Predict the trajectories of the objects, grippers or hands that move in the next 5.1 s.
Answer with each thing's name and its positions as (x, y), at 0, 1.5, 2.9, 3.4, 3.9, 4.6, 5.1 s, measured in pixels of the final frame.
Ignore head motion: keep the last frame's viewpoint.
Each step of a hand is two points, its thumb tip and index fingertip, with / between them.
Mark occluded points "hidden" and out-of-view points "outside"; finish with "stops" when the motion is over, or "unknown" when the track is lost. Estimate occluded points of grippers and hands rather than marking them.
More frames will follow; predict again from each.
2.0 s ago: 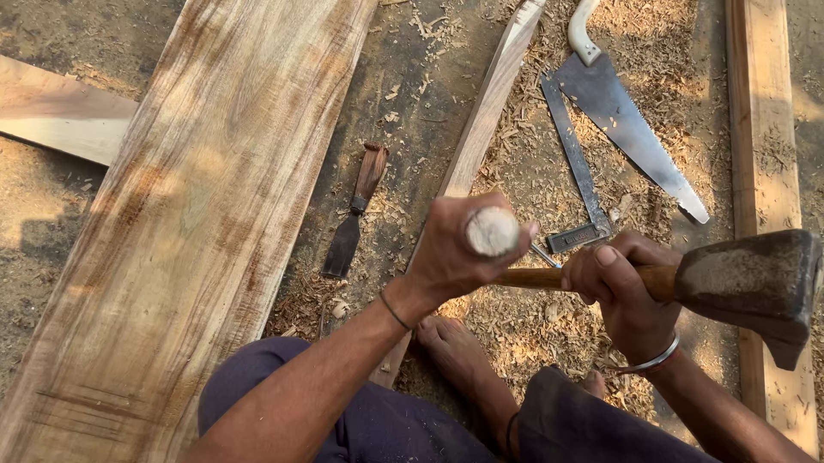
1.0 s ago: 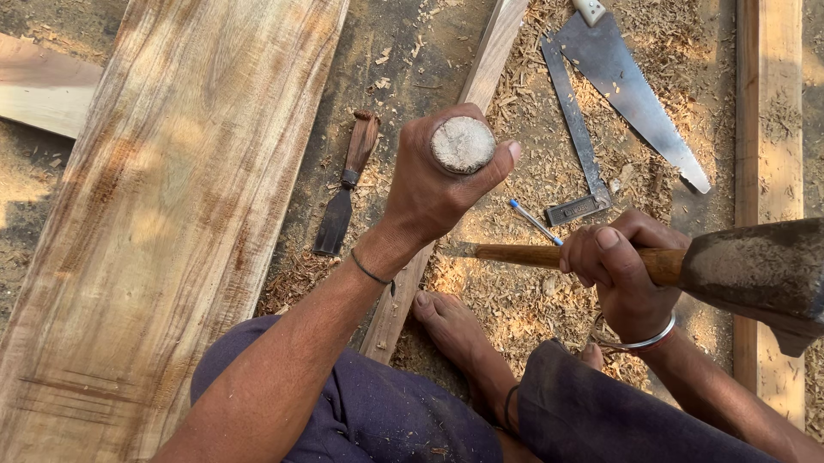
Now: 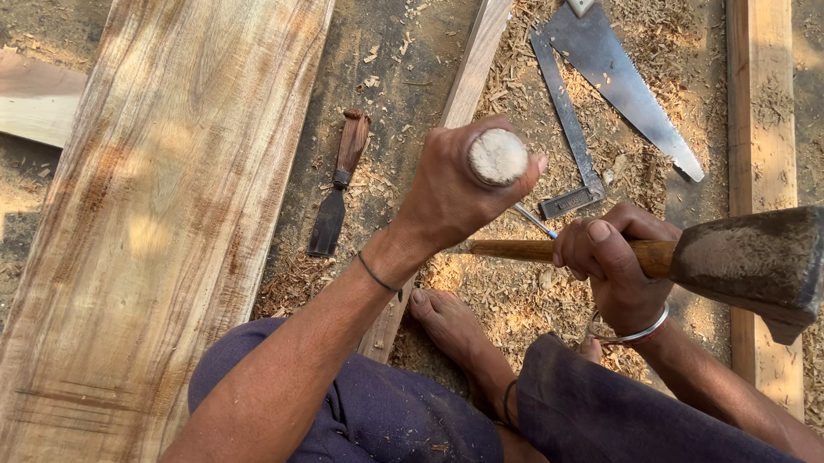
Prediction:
chisel with round worn wooden handle: (496, 159) (463, 170) (474, 172) (472, 186) (507, 123) (466, 136) (472, 141)
iron adze hammer with wooden handle: (695, 260) (572, 160) (596, 137) (568, 154) (684, 245) (687, 262) (688, 260)
left hand: (546, 165)/(525, 163) (537, 166)/(510, 159) (523, 182)/(499, 176) (521, 196)/(512, 156) (538, 102)/(520, 109) (515, 142)/(491, 156) (525, 146)/(501, 157)
right hand: (601, 224)/(601, 259) (424, 292)/(422, 305) (427, 270)/(425, 281) (419, 286)/(417, 288) (603, 230)/(605, 254) (605, 228)/(604, 256) (601, 231)/(596, 257)

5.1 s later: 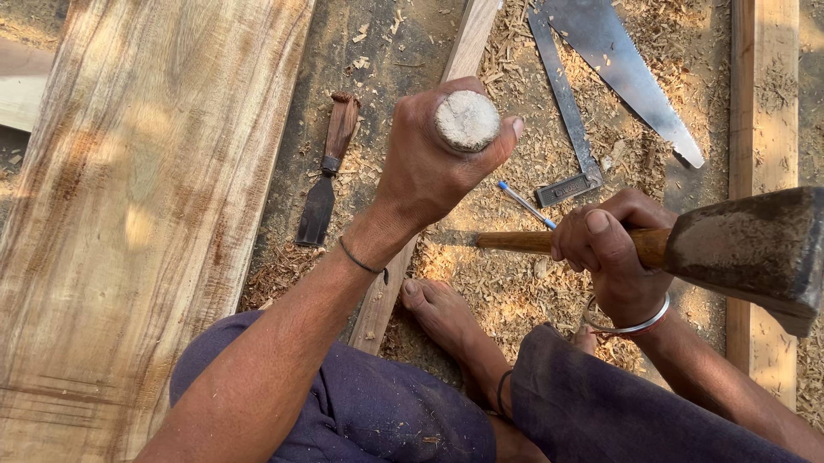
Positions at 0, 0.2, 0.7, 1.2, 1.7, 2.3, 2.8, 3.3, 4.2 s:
chisel with round worn wooden handle: (465, 123) (507, 152) (493, 143) (487, 157) (507, 163) (471, 174) (468, 122) (462, 117) (488, 30)
iron adze hammer with wooden handle: (689, 250) (688, 248) (703, 227) (606, 174) (717, 162) (577, 171) (676, 236) (702, 237) (687, 202)
left hand: (520, 129)/(496, 141) (550, 155)/(527, 149) (541, 153)/(519, 143) (547, 172)/(532, 141) (540, 179)/(521, 173) (529, 181)/(514, 159) (520, 126)/(497, 136) (515, 114)/(494, 117) (508, 42)/(496, 66)
right hand: (599, 219)/(593, 246) (600, 215)/(595, 242) (488, 235)/(474, 254) (419, 283)/(414, 287) (412, 284)/(409, 286) (416, 285)/(417, 299) (554, 220)/(544, 234) (592, 215)/(589, 238) (597, 211)/(601, 226)

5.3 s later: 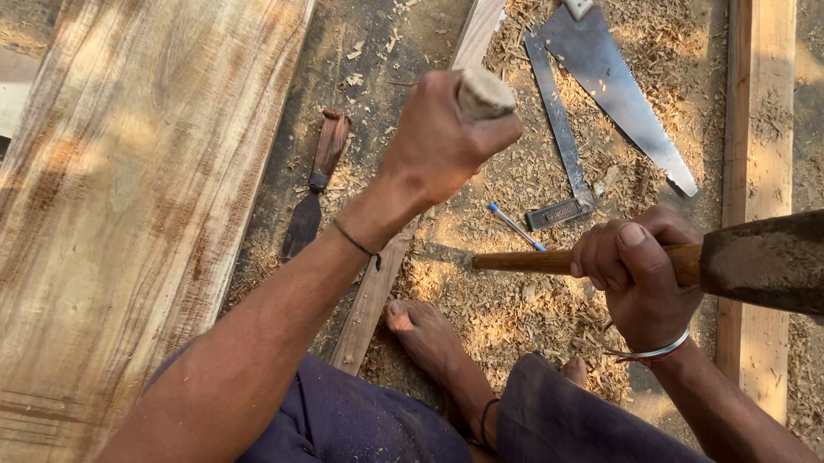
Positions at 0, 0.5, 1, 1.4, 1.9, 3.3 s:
chisel with round worn wooden handle: (483, 96) (455, 92) (482, 49) (479, 53) (470, 123) (494, 136)
iron adze hammer with wooden handle: (715, 264) (712, 268) (707, 222) (704, 244) (703, 250) (704, 257)
left hand: (512, 109)/(492, 126) (496, 105)/(481, 109) (500, 69)/(492, 87) (496, 61)/(487, 85) (526, 123)/(508, 131) (526, 177)/(501, 104)
right hand: (631, 228)/(636, 262) (632, 230)/(635, 270) (626, 195)/(630, 237) (620, 215)/(625, 255) (623, 216)/(627, 255) (625, 223)/(626, 261)

